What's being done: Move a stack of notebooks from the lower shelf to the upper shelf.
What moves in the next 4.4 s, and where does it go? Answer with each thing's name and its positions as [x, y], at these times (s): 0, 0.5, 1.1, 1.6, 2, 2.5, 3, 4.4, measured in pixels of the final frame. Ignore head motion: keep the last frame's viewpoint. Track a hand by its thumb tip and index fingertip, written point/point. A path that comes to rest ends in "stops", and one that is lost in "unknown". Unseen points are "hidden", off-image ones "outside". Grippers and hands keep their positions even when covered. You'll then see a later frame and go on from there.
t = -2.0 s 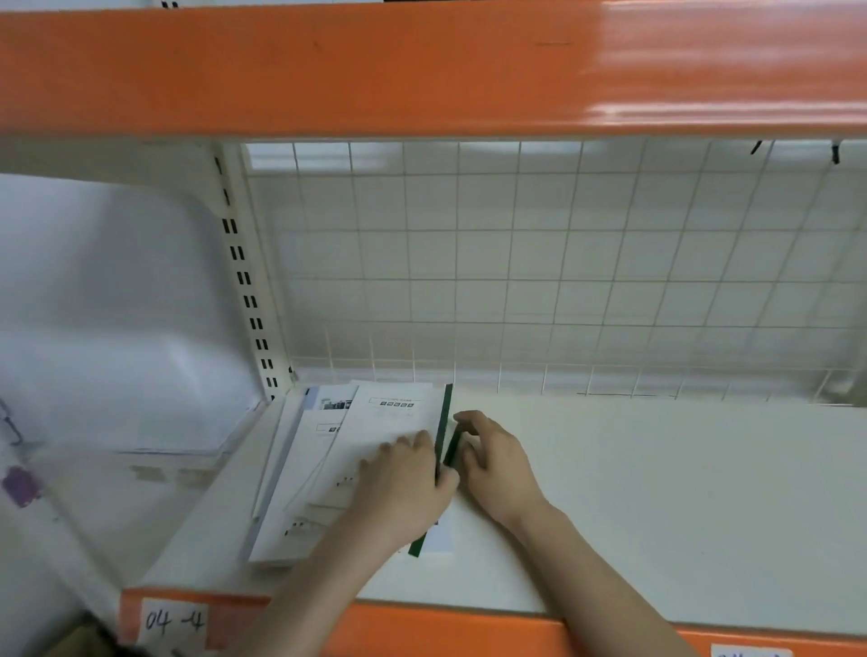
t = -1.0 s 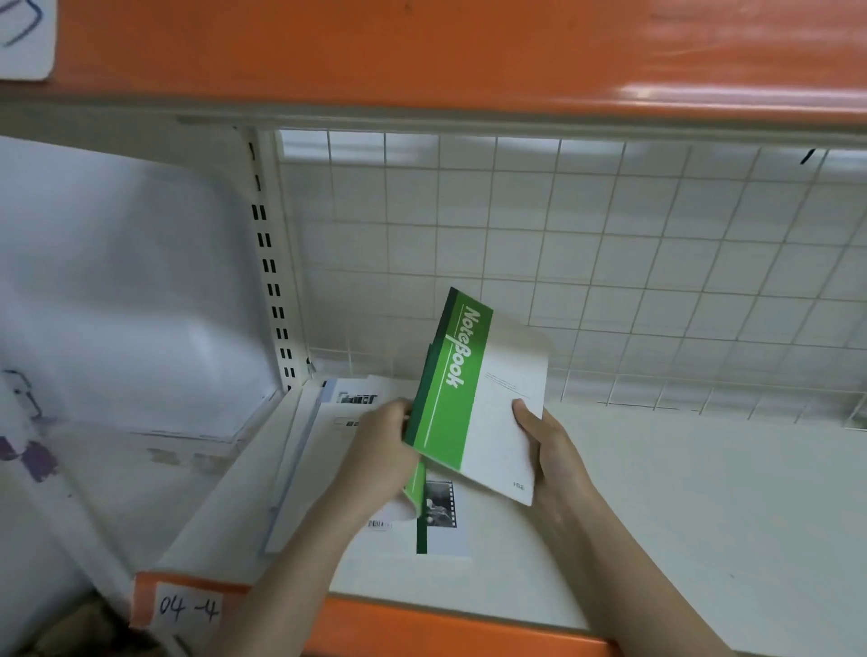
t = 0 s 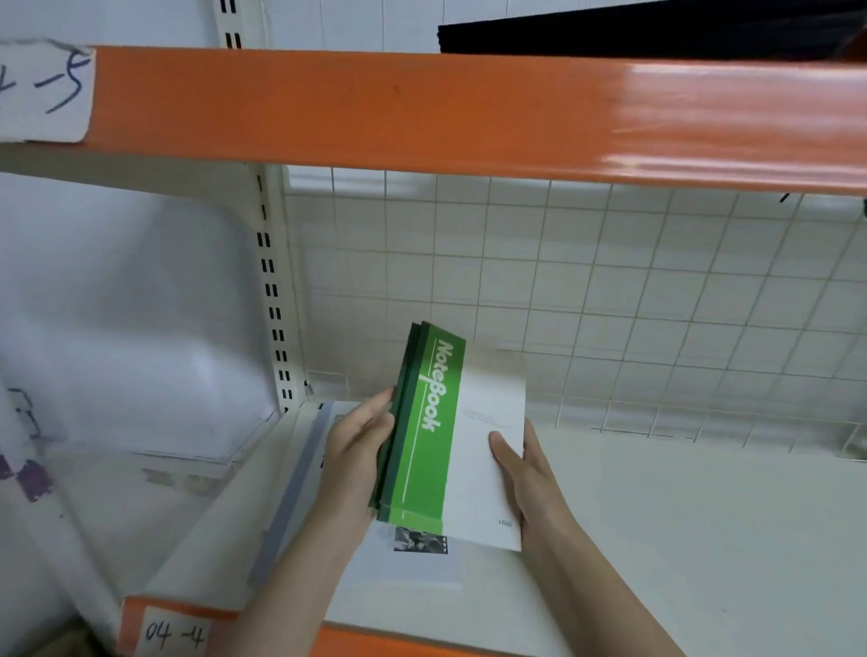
green and white notebook bundle: [454, 436] [390, 412] [430, 461] [726, 498] outside outside outside outside
left hand: [393, 410]/[409, 389] [373, 433]/[352, 406] [390, 481]/[396, 461] [660, 502]/[648, 451] outside outside outside outside
right hand: [488, 438]/[492, 409] [424, 445]/[425, 405] [469, 476]/[467, 468] [767, 513]/[761, 487] outside outside outside outside

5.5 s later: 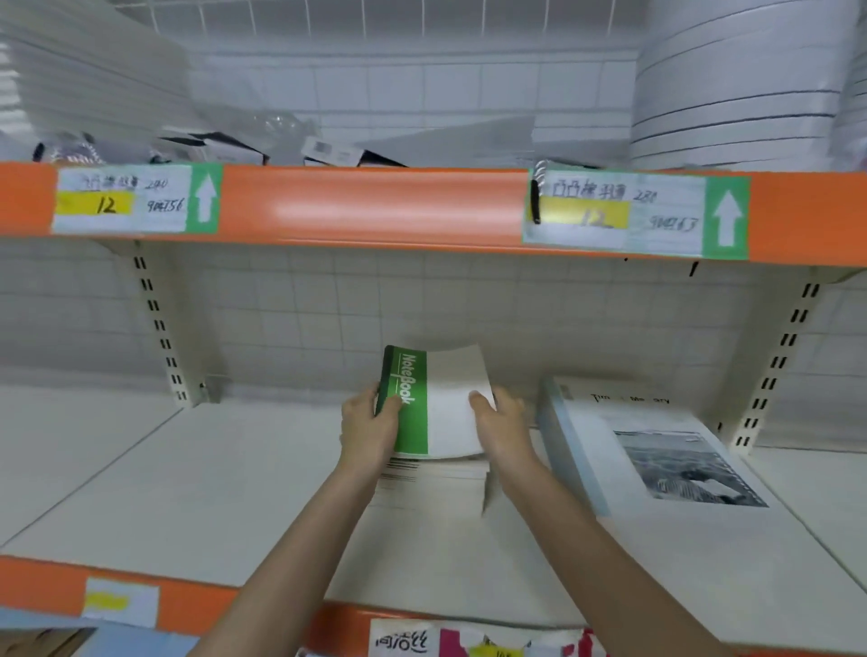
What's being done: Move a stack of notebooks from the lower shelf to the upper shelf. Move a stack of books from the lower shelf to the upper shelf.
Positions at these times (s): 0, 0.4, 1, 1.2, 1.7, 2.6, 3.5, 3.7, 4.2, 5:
left hand: [401, 391]/[407, 385] [387, 415]/[399, 399] [383, 419]/[392, 400] [382, 402]/[387, 400] [255, 427]/[228, 396] outside outside outside outside outside
right hand: [473, 392]/[480, 384] [464, 414]/[484, 399] [455, 424]/[488, 414] [454, 422]/[491, 400] [285, 441]/[312, 385] outside outside outside outside outside

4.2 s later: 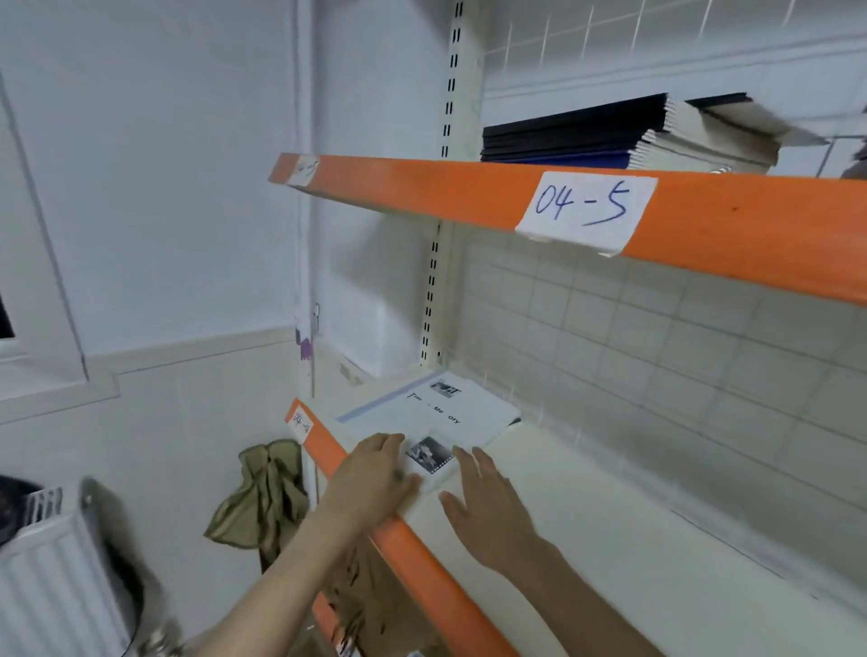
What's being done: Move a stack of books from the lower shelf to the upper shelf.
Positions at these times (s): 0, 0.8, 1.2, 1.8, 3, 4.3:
white Time Memory books with blue spines: [429, 421] [429, 421] [429, 421] [432, 413] [547, 459] hidden
left hand: [421, 466]/[406, 425] [411, 414]/[383, 396] [412, 415]/[386, 394] [398, 387]/[389, 372] [448, 437]/[467, 406] unknown
right hand: [443, 488]/[455, 440] [407, 407]/[443, 404] [408, 413]/[442, 405] [430, 413]/[472, 402] [584, 484]/[574, 472] unknown

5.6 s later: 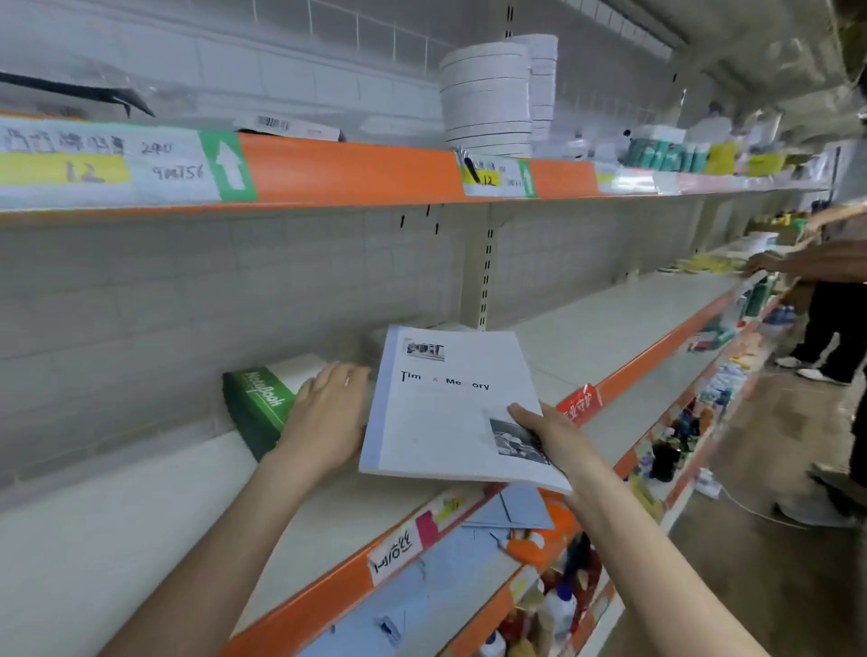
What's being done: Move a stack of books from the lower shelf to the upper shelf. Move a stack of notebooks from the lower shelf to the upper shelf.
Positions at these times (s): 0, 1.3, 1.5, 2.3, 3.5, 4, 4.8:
white Time Memory books with blue spines: [457, 406] [458, 344] [459, 345] [459, 345] hidden hidden hidden
left hand: [359, 406]/[371, 365] [395, 375]/[402, 355] [399, 375]/[407, 360] [403, 364]/[397, 330] outside unknown
right hand: [506, 410]/[493, 407] [469, 325]/[474, 332] [472, 331]/[479, 338] [454, 341]/[435, 330] [2, 645]/outside unknown

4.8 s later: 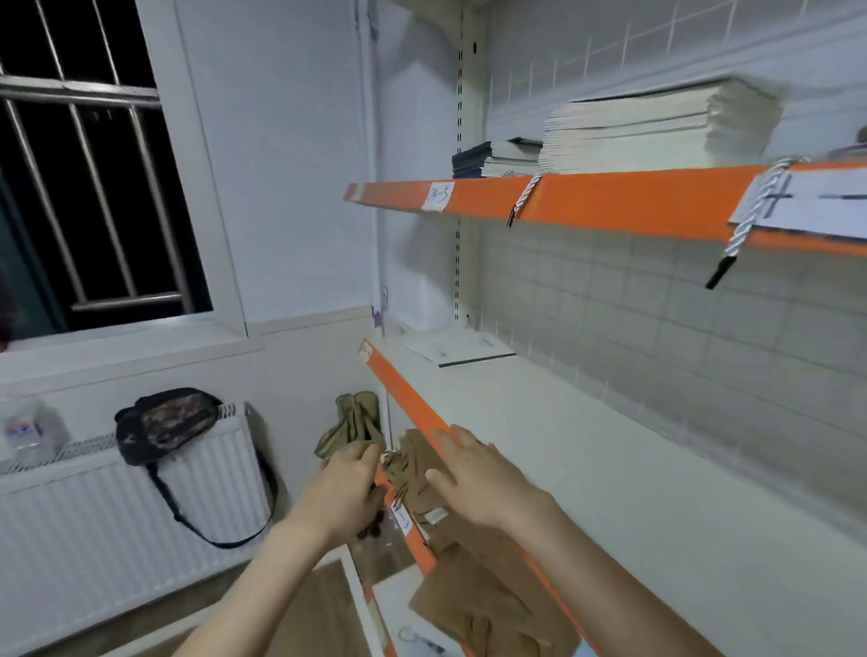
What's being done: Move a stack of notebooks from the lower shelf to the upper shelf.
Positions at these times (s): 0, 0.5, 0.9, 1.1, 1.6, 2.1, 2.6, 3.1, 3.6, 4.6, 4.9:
green and white notebook bundle: [458, 347] [458, 347] [458, 347] [458, 347] [458, 347] [468, 324] [488, 339] [478, 326] [480, 331] [467, 323] [463, 322]
left hand: [389, 476]/[387, 437] [412, 402]/[414, 372] [443, 372]/[447, 351] [452, 361]/[453, 344] [464, 365]/[455, 350] [455, 309]/[456, 320] [459, 355]/[452, 342] [453, 324]/[456, 327] [462, 356]/[463, 338] [434, 311]/[442, 301] [425, 301]/[439, 307]
right hand: [429, 466]/[432, 427] [448, 399]/[453, 371] [461, 377]/[471, 358] [463, 371]/[477, 354] [468, 362]/[487, 347] [483, 330]/[504, 340] [494, 345]/[497, 339] [487, 335]/[491, 327] [484, 338]/[495, 329] [480, 334]/[489, 327] [479, 335]/[485, 328]

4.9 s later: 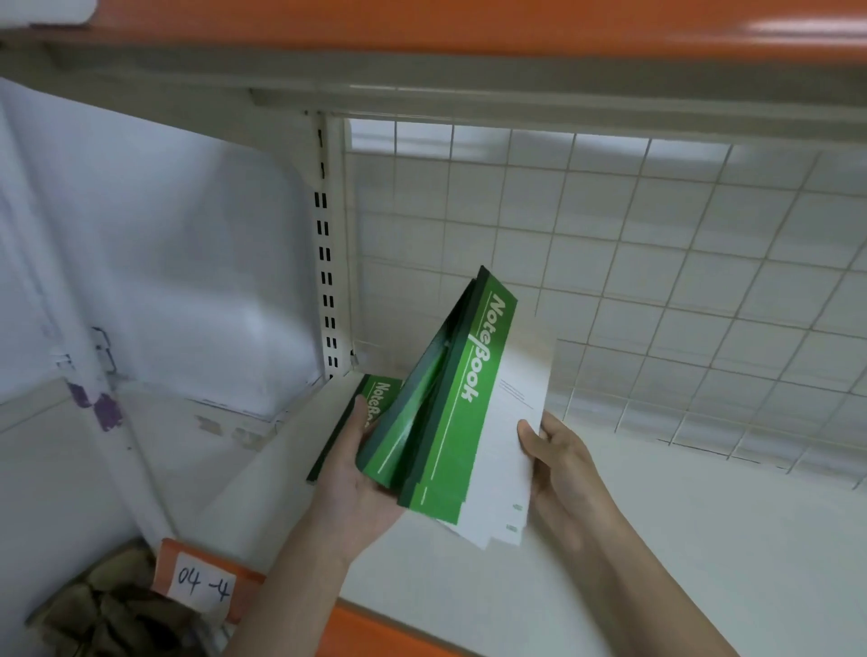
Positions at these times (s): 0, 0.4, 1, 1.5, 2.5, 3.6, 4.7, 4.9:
green and white notebook bundle: [474, 410] [513, 405] [492, 415] [489, 409] [487, 421] [522, 440] hidden hidden
left hand: [374, 394]/[431, 401] [416, 459]/[359, 434] [394, 415]/[402, 390] [368, 499]/[331, 463] [462, 469]/[446, 405] [484, 478]/[476, 427] unknown
right hand: [511, 426]/[500, 401] [545, 419]/[532, 400] [534, 418]/[533, 395] [530, 414]/[522, 390] [532, 430]/[528, 395] [591, 482]/[568, 430] unknown

